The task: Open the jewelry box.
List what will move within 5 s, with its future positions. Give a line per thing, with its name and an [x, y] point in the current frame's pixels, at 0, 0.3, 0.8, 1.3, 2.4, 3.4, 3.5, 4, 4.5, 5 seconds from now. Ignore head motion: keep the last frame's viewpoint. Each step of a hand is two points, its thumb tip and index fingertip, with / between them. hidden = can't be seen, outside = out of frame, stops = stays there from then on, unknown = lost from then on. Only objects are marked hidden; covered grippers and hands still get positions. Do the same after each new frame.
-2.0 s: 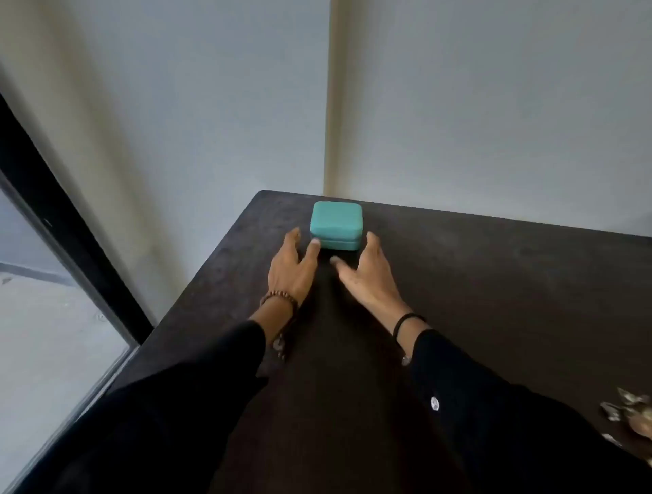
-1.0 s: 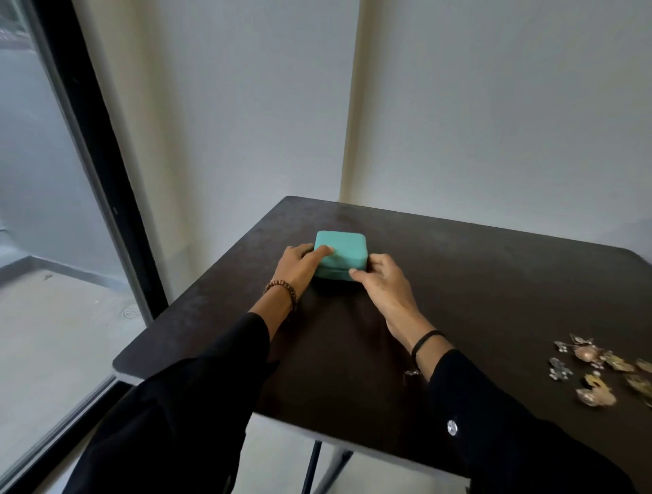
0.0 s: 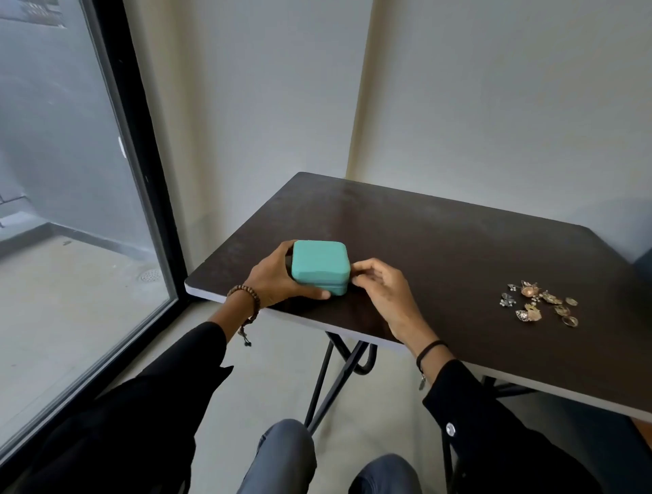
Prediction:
teal jewelry box: [320, 266] [333, 267] [330, 265] [326, 260] [314, 257] [295, 249] [308, 267] [320, 266] [327, 271] [323, 265]
left hand: [326, 293]/[305, 243] [334, 284]/[316, 247] [325, 279]/[327, 262] [321, 272]/[324, 258] [321, 275]/[298, 238] [313, 282]/[303, 242] [315, 287]/[305, 251] [315, 291]/[281, 226] [317, 300]/[309, 243] [311, 232]/[312, 242]
right hand: [356, 278]/[350, 271] [363, 255]/[351, 255] [364, 245]/[344, 253] [357, 258]/[351, 255] [329, 274]/[331, 270] [298, 264]/[291, 261] [289, 261]/[279, 254] [293, 229]/[297, 219] [336, 238]/[336, 239] [357, 267]/[351, 264]

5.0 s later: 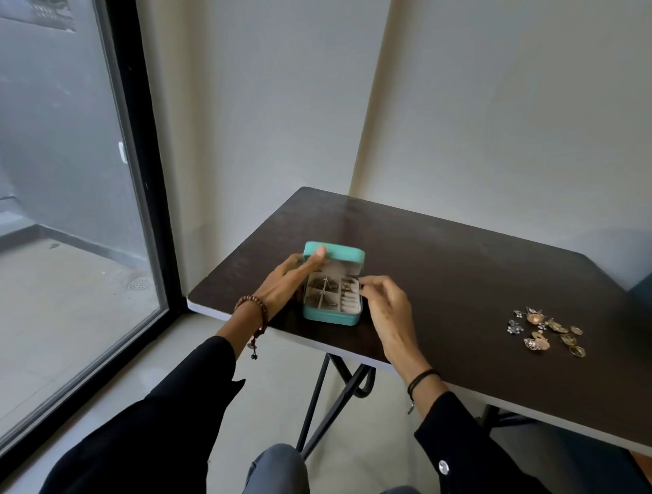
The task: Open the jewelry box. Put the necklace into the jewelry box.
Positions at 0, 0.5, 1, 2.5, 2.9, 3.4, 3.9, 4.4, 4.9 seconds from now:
thin gold necklace: hidden [345, 284] [343, 284] [386, 244] [427, 294] [425, 296] [464, 304] [524, 294] [551, 333]
left hand: [324, 251]/[320, 260] [313, 250]/[310, 266] [312, 249]/[307, 267] [382, 205]/[396, 231] [432, 208]/[423, 228] [455, 242]/[457, 239] [446, 231]/[441, 241] [440, 239]/[438, 275] [484, 231]/[487, 253]
right hand: [366, 288]/[360, 284] [360, 289]/[356, 283] [345, 264]/[351, 276] [400, 210]/[398, 213] [456, 204]/[452, 207] [468, 212]/[464, 217] [480, 223]/[469, 237] [510, 219]/[509, 242] [515, 240]/[497, 252]

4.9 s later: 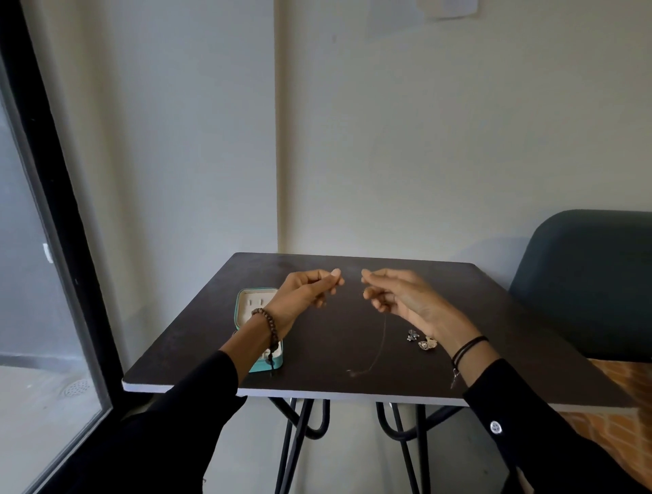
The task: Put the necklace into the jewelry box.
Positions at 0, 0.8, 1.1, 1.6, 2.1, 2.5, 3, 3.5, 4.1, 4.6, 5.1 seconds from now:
thin gold necklace: [382, 334] [367, 326] [394, 328] [385, 341] [384, 345] [375, 342] stops
silver necklace with round pendant: [257, 337] [257, 337] [257, 337] [257, 337] [257, 337] [257, 337] hidden hidden [247, 339] [251, 333] [266, 322]
left hand: [339, 272]/[345, 288] [374, 274]/[374, 285] [381, 276]/[379, 284] [373, 295]/[370, 301] [363, 310]/[361, 303] [339, 312]/[340, 307] [268, 330]/[271, 324] [236, 341]/[236, 331] [234, 335]/[236, 328] [233, 337]/[234, 329] [256, 294]/[271, 307]
right hand: [362, 275]/[359, 284] [389, 261]/[383, 271] [394, 263]/[388, 274] [383, 293]/[381, 296] [375, 304]/[373, 303] [348, 305]/[346, 304] [277, 324]/[277, 323] [256, 344]/[246, 338] [243, 336]/[249, 330] [257, 321]/[252, 321] [269, 288]/[267, 286]

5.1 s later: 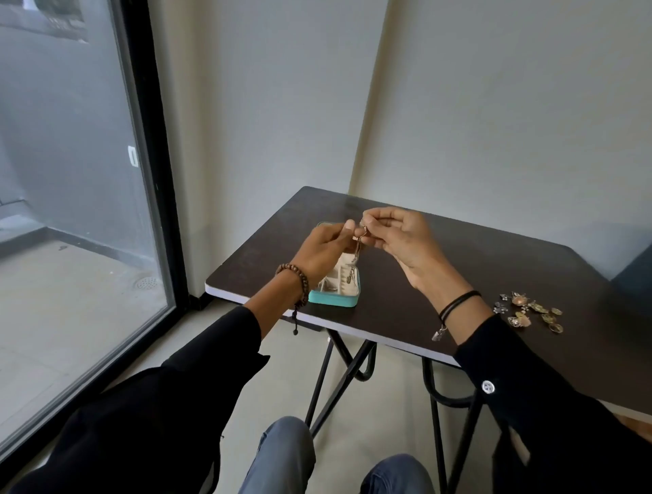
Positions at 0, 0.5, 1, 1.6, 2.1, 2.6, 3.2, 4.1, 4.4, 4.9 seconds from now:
silver necklace with round pendant: [354, 257] [386, 238] [409, 266] [406, 263] [408, 270] [425, 284] [454, 280] [522, 254] [520, 258] [459, 269]
left hand: [353, 224]/[363, 242] [369, 207]/[370, 218] [375, 198]/[371, 215] [365, 189]/[368, 201] [405, 193]/[407, 200] [455, 188]/[449, 195] [439, 191]/[423, 209] [479, 162]/[464, 177] [479, 182]/[466, 191] [439, 222]/[433, 230]
right hand: [367, 220]/[364, 219] [404, 219]/[403, 217] [432, 220]/[429, 222] [447, 228]/[440, 234] [414, 250]/[420, 252] [424, 231]/[423, 245] [479, 201]/[463, 214] [523, 158]/[502, 167] [505, 179]/[489, 184] [453, 220]/[446, 223]

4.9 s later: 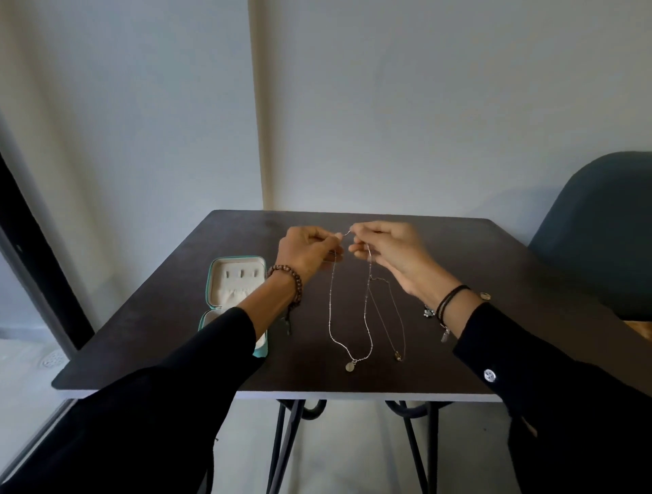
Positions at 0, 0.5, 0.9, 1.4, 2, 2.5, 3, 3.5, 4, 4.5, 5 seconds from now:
silver necklace with round pendant: [350, 306] [347, 318] [340, 327] stops
silver necklace with heart pendant: hidden hidden hidden hidden [207, 331] [198, 325] [233, 310] [260, 294] [297, 291] stops
left hand: [341, 234]/[338, 244] [329, 269]/[328, 267] [314, 269]/[317, 267] [222, 307]/[228, 303] [197, 327]/[191, 325] [189, 327]/[184, 324] [220, 303]/[226, 310] [232, 262]/[238, 284] [270, 252]/[273, 281] [275, 242]/[284, 277] [275, 248]/[285, 281]
right hand: [356, 229]/[351, 233] [345, 263]/[341, 259] [327, 270]/[327, 264] [247, 305]/[244, 301] [216, 336]/[220, 328] [210, 325]/[207, 329] [240, 292]/[235, 291] [279, 280]/[278, 277] [326, 271]/[316, 268] [304, 299]/[304, 290] [313, 286]/[312, 282]

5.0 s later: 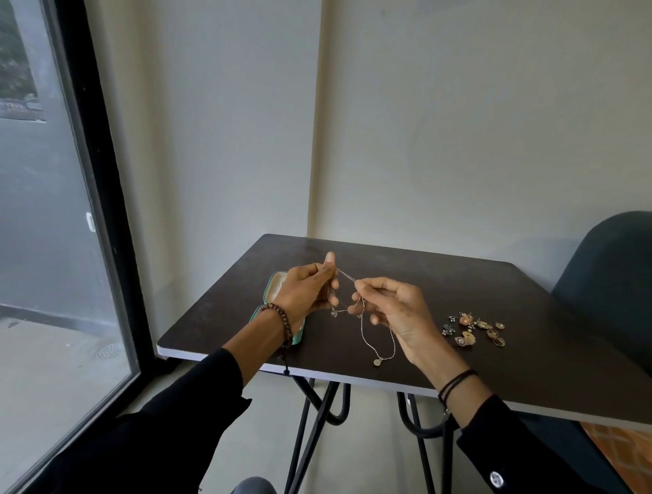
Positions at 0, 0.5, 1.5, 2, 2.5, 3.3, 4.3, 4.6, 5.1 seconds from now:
silver necklace with heart pendant: [343, 291] [332, 298] [333, 303] [349, 313] [348, 309] [335, 307] [336, 328] [333, 340] [333, 340]
left hand: [334, 257]/[338, 281] [344, 250]/[345, 279] [332, 255]/[319, 284] [353, 251]/[352, 295] [333, 253]/[339, 271] [333, 271]/[335, 272] [344, 281]/[343, 282] [378, 290]/[381, 292] [405, 308]/[397, 301]
right hand: [358, 287]/[356, 285] [340, 292]/[337, 289] [364, 259]/[375, 291] [354, 241]/[363, 279] [353, 260]/[355, 279] [345, 265]/[342, 274] [350, 289]/[353, 290] [392, 293]/[389, 290] [402, 296]/[401, 296]

